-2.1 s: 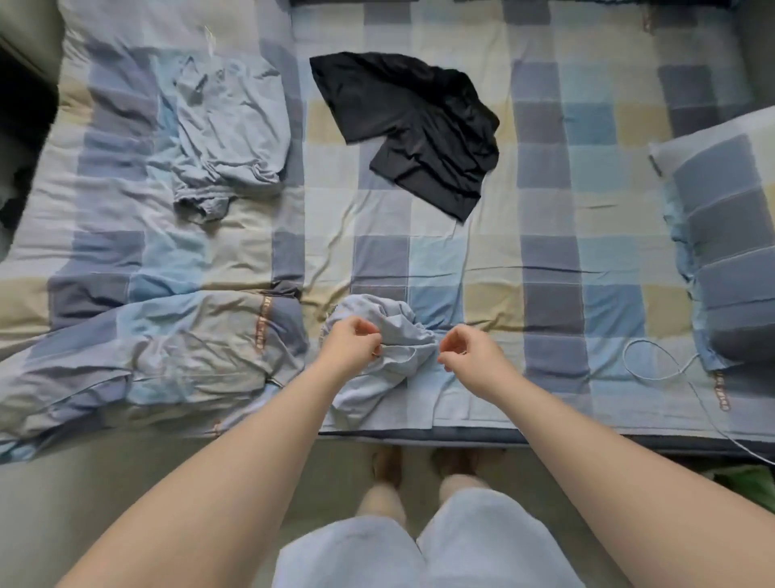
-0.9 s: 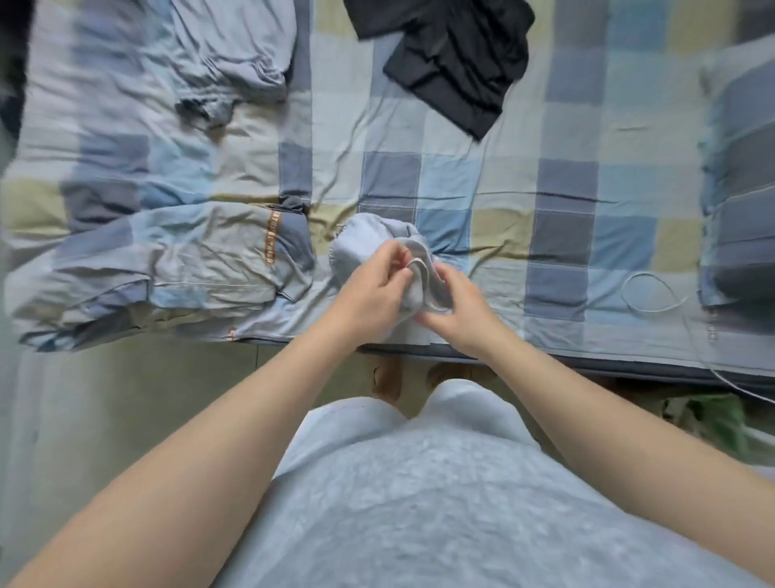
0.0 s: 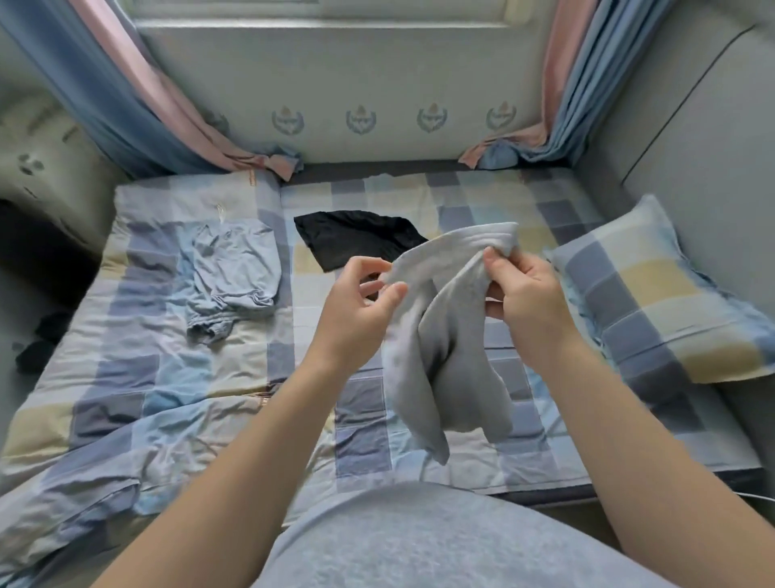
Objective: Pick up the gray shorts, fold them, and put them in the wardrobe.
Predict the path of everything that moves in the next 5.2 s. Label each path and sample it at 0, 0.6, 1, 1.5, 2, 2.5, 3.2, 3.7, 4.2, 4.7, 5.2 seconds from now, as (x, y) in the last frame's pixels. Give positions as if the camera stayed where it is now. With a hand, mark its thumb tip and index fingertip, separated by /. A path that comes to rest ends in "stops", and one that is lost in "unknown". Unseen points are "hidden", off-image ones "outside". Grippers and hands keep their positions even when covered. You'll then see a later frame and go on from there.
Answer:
gray shorts: (448, 333) (425, 328) (378, 331) (432, 346) (414, 363) (356, 301) (476, 399) (420, 389) (402, 390) (394, 419) (390, 378)
left hand: (401, 283)/(392, 271) (395, 321)/(395, 337) (353, 244)/(375, 250) (407, 306)/(400, 286) (403, 307)/(405, 309) (362, 280)/(390, 283) (437, 366)/(418, 318) (315, 359)/(326, 350) (272, 399)/(288, 394) (291, 374)/(290, 382) (290, 351)/(288, 366)
right hand: (484, 252)/(465, 260) (505, 210)/(487, 207) (397, 350)/(403, 315) (444, 286)/(437, 293) (437, 296)/(427, 269) (394, 348)/(398, 318) (447, 298)/(437, 295) (472, 325)/(476, 314) (524, 359)/(507, 356) (498, 351)/(503, 341) (499, 333)/(503, 335)

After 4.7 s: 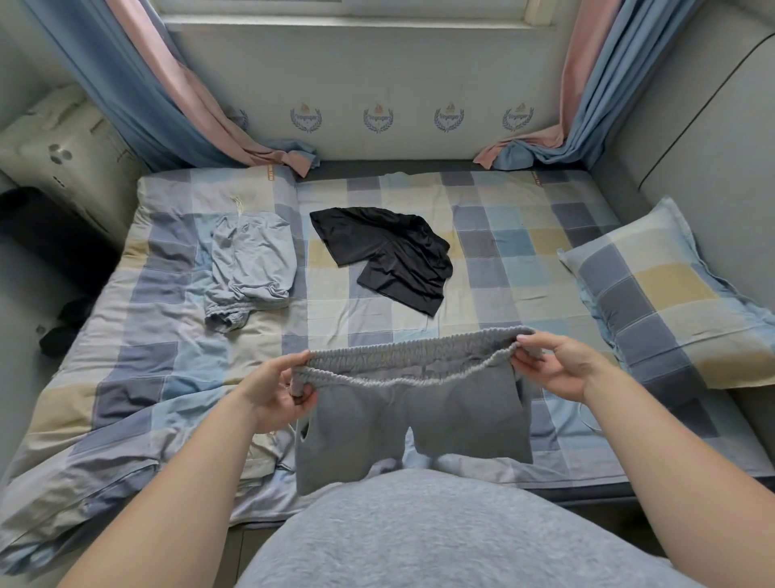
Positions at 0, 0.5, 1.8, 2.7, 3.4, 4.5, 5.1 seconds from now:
gray shorts: (414, 406) (410, 366) (419, 336) (474, 376) (482, 345) (451, 423) (450, 425)
left hand: (315, 359)/(313, 368) (314, 338)/(311, 352) (426, 333)/(424, 308) (429, 353)/(434, 336) (433, 375)/(442, 361) (422, 407)/(417, 402) (427, 429)/(399, 429)
right hand: (517, 344)/(523, 334) (518, 327)/(523, 329) (456, 298)/(435, 301) (494, 346)/(495, 333) (507, 367)/(511, 359) (478, 396)/(481, 395) (479, 434)/(500, 431)

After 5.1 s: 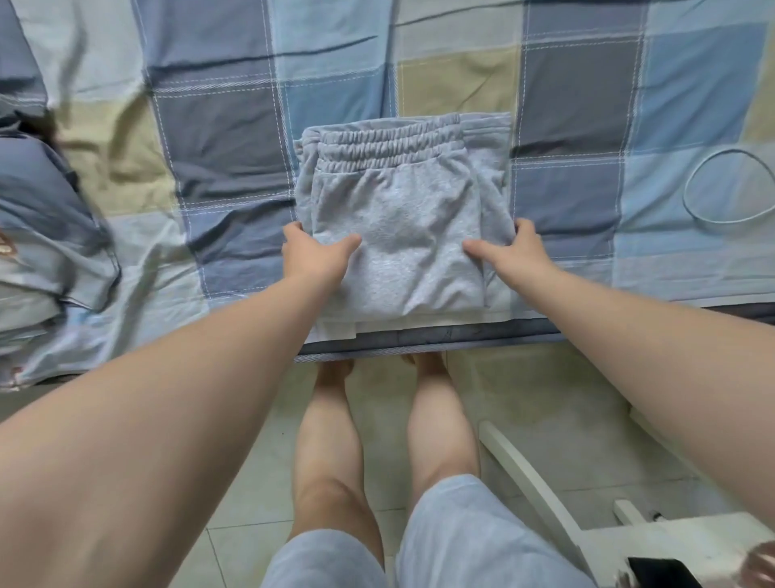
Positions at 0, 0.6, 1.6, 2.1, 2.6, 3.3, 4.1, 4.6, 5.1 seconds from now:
gray shorts: (406, 218) (400, 279) hidden hidden hidden outside outside outside outside
left hand: (354, 231)/(299, 225) (349, 264)/(313, 266) unknown
right hand: (463, 238)/(508, 223) (469, 285)/(475, 280) unknown

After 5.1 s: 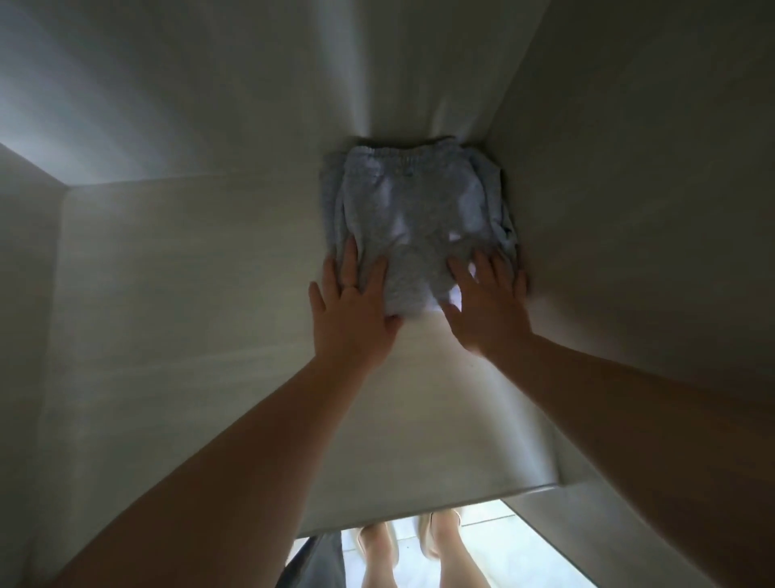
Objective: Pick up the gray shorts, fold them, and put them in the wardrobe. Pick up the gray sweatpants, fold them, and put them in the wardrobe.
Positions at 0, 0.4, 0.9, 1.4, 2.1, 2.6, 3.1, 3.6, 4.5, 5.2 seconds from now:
left hand: (400, 316)/(380, 253) (405, 498)/(393, 428) outside/(410, 587) outside unknown
right hand: (442, 297)/(453, 253) (466, 478)/(478, 414) outside/(512, 566) outside unknown

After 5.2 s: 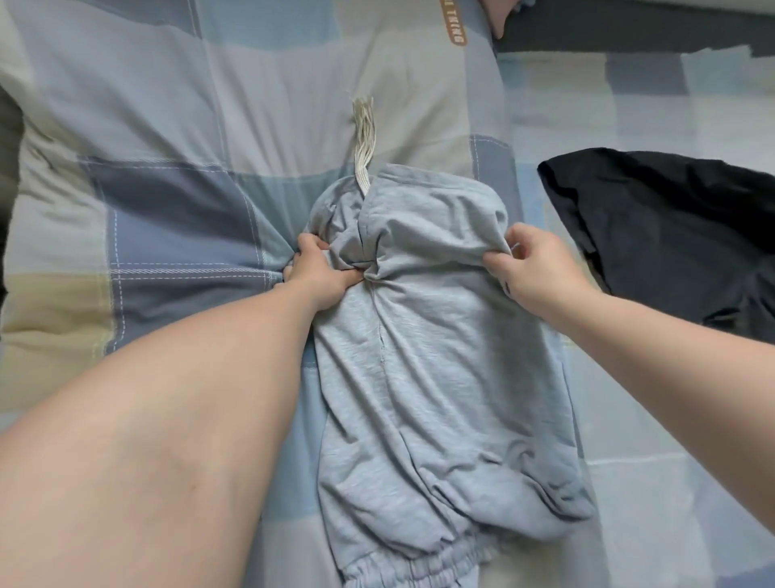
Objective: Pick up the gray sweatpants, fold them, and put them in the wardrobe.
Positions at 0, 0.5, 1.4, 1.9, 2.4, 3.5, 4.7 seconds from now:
gray drawstring sweatpants: (436, 370) (452, 460) outside outside hidden hidden hidden
left hand: (362, 271)/(320, 253) (426, 473)/(397, 479) outside outside unknown
right hand: (486, 252)/(498, 261) (565, 563)/outside outside unknown

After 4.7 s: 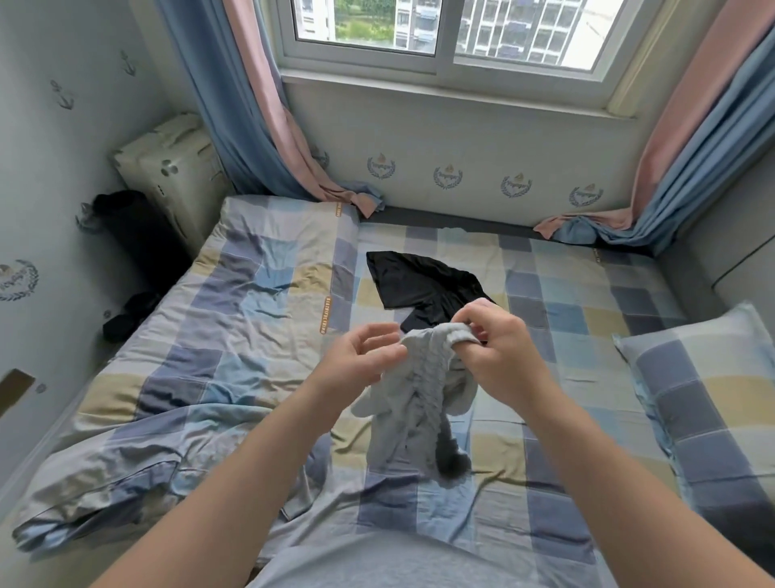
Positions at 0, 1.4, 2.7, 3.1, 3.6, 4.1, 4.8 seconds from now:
gray drawstring sweatpants: (418, 394) (384, 423) (410, 436) (408, 439) (406, 414) (408, 381) (412, 413)
left hand: (405, 348)/(402, 332) (423, 343)/(436, 332) (267, 401)/(284, 398) (277, 393)/(287, 381) (301, 359)/(305, 354) (292, 326)/(295, 337) (417, 374)/(428, 335)
right hand: (453, 334)/(454, 343) (408, 389)/(400, 366) (548, 388)/(552, 384) (557, 393)/(548, 384) (529, 364)/(525, 357) (542, 330)/(545, 343) (430, 339)/(431, 343)

